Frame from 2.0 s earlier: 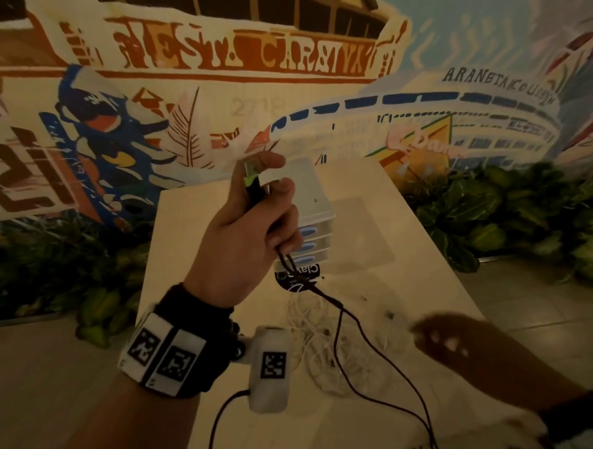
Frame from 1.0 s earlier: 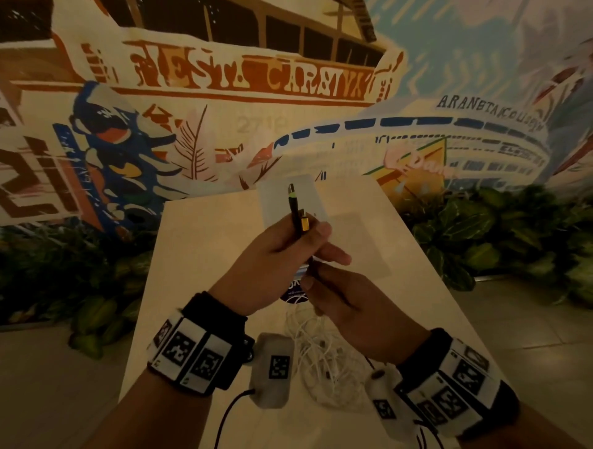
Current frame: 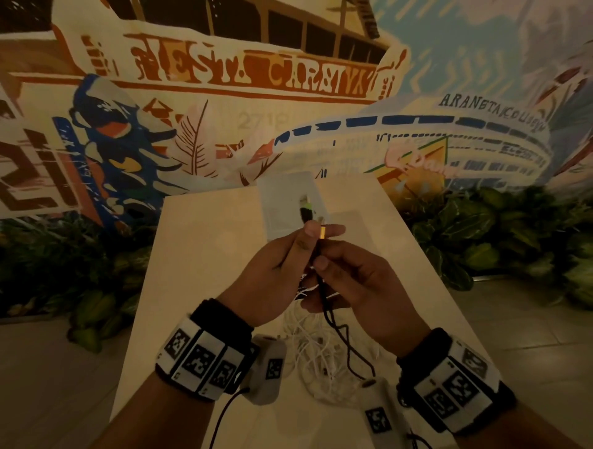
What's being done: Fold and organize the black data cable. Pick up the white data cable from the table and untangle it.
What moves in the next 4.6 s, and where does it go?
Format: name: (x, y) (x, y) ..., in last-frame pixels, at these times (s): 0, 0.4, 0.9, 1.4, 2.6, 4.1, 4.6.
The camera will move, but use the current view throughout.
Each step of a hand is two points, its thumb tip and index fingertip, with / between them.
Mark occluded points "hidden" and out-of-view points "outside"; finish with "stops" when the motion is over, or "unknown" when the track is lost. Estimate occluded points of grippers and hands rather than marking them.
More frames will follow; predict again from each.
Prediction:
black data cable: (325, 298) (326, 297) (317, 326) (296, 352) (335, 373) (355, 371) (363, 354)
tangled white data cable: (320, 352) (320, 352) (320, 352) (320, 352) (364, 348) (370, 342) (368, 338)
left hand: (312, 228)/(341, 230) (319, 239)/(324, 259) (304, 233)/(315, 256) (270, 234)/(280, 253) (355, 285)/(361, 303) (384, 283)/(384, 281) (378, 255)/(388, 277)
right hand: (324, 260)/(308, 258) (329, 253)/(311, 255) (298, 287)/(293, 307) (346, 414)/(350, 423) (398, 309)/(402, 308) (413, 266)/(415, 268) (391, 263)/(390, 264)

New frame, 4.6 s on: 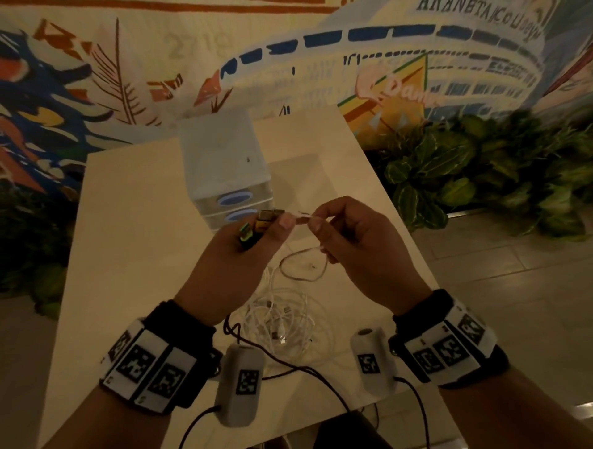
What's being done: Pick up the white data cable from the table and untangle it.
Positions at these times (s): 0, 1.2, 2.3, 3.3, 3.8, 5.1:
black data cable: (259, 349) (210, 297) (237, 354) (177, 399) (162, 418) (151, 380)
tangled white data cable: (283, 319) (246, 289) (257, 313) (257, 313) (257, 313) (247, 318)
left hand: (288, 216)/(300, 245) (181, 184)/(162, 222) (183, 252)/(154, 264) (172, 298)/(146, 310) (153, 309)/(128, 322) (167, 283)/(186, 281)
right hand: (316, 222)/(314, 223) (204, 351)/(226, 351) (336, 414)/(347, 439) (285, 310)/(290, 308) (192, 340)/(209, 327) (249, 292)/(238, 282)

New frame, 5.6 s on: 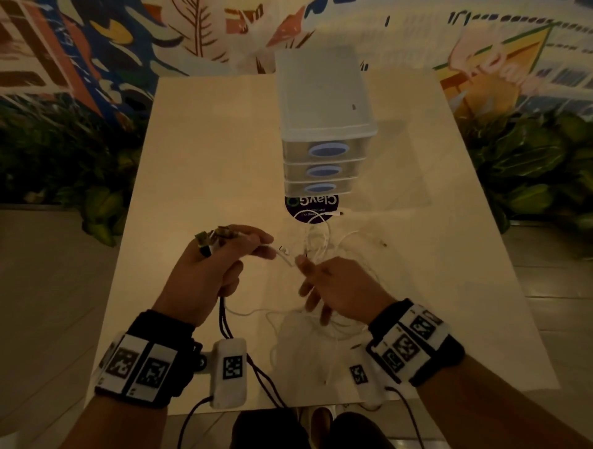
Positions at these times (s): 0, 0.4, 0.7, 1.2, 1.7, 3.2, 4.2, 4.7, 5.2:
black data cable: (224, 324) (208, 326) (193, 327) (187, 332) (189, 331) (270, 402) (219, 302) (252, 313) (276, 313)
tangled white data cable: (324, 268) (329, 280) (335, 284) (334, 287) (337, 281) (348, 279) (351, 260) (368, 256) (346, 275)
left hand: (247, 235)/(264, 239) (238, 244)/(247, 253) (197, 239)/(212, 236) (191, 250)/(205, 235) (195, 246)/(211, 237) (307, 242)/(313, 248) (242, 181)/(260, 199) (324, 219)/(316, 233) (345, 203)/(334, 236)
right hand: (297, 256)/(303, 298) (315, 239)/(308, 271) (355, 233)/(347, 237) (330, 253)/(334, 248) (352, 227)/(347, 226) (367, 177)/(357, 183) (389, 211)/(388, 216) (404, 190)/(401, 193) (351, 227)/(345, 228)

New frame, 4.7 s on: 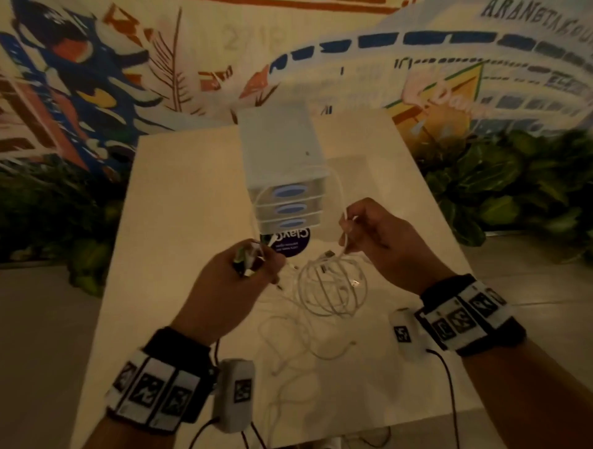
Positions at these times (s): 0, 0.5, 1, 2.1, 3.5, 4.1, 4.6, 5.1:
black data cable: (217, 352) (235, 349) (223, 356) (214, 352) (215, 351) (252, 431) (250, 439) (248, 432)
tangled white data cable: (326, 285) (304, 306) (289, 303) (287, 305) (294, 298) (316, 310) (303, 307) (300, 312)
left hand: (279, 256)/(273, 270) (292, 242)/(286, 272) (260, 244)/(256, 273) (231, 238)/(236, 265) (246, 238)/(249, 263) (309, 294)/(297, 293) (285, 292)/(264, 302) (283, 293)/(266, 303)
right hand: (347, 224)/(347, 226) (301, 262)/(298, 263) (303, 275)/(305, 273) (310, 277)/(316, 271) (324, 245)/(321, 255) (328, 246)/(323, 259) (365, 246)/(357, 257) (336, 266)/(326, 265)

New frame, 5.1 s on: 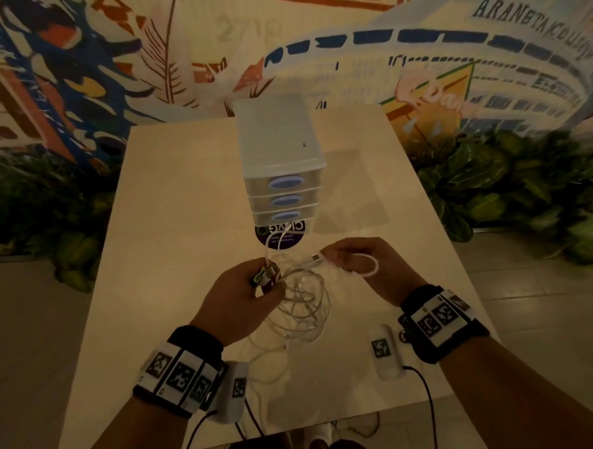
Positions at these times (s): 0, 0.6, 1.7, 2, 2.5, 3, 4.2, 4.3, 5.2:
black data cable: (248, 417) (245, 416) (249, 421) (250, 422) (246, 421) (241, 423) (271, 283) (270, 281) (260, 278)
tangled white data cable: (298, 301) (289, 292) (291, 291) (288, 293) (286, 288) (294, 287) (308, 305) (308, 306) (301, 302)
left hand: (282, 282)/(265, 292) (259, 277)/(244, 292) (261, 276)/(256, 285) (261, 272)/(257, 282) (259, 278)/(245, 292) (266, 275)/(228, 295) (293, 284)/(270, 295) (290, 284)/(267, 295) (291, 273)/(260, 292)
right hand: (334, 256)/(324, 255) (361, 254)/(351, 257) (376, 239)/(367, 250) (317, 288)/(323, 286) (312, 272)/(316, 269) (326, 265)/(325, 272) (326, 267)/(324, 266) (335, 264)/(332, 268) (328, 269)/(329, 274)

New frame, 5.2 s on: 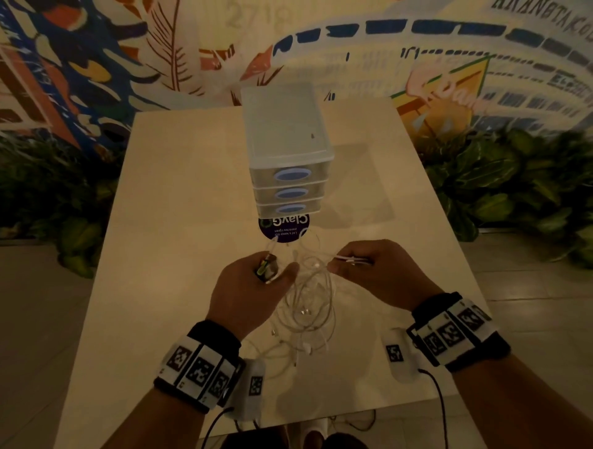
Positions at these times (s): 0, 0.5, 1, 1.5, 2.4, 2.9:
black data cable: (263, 271) (262, 266) (270, 269) (266, 270) (250, 262) (198, 337)
tangled white data cable: (304, 296) (304, 293) (304, 292) (300, 292) (297, 305) (290, 311)
left hand: (295, 266)/(263, 285) (287, 263)/(285, 276) (293, 264)/(279, 283) (285, 267)/(274, 282) (275, 256)/(267, 286) (254, 250)/(263, 272)
right hand: (333, 264)/(334, 270) (362, 243)/(359, 255) (342, 265)/(341, 213) (318, 261)/(313, 258) (345, 222)/(338, 247) (304, 235)/(318, 240)

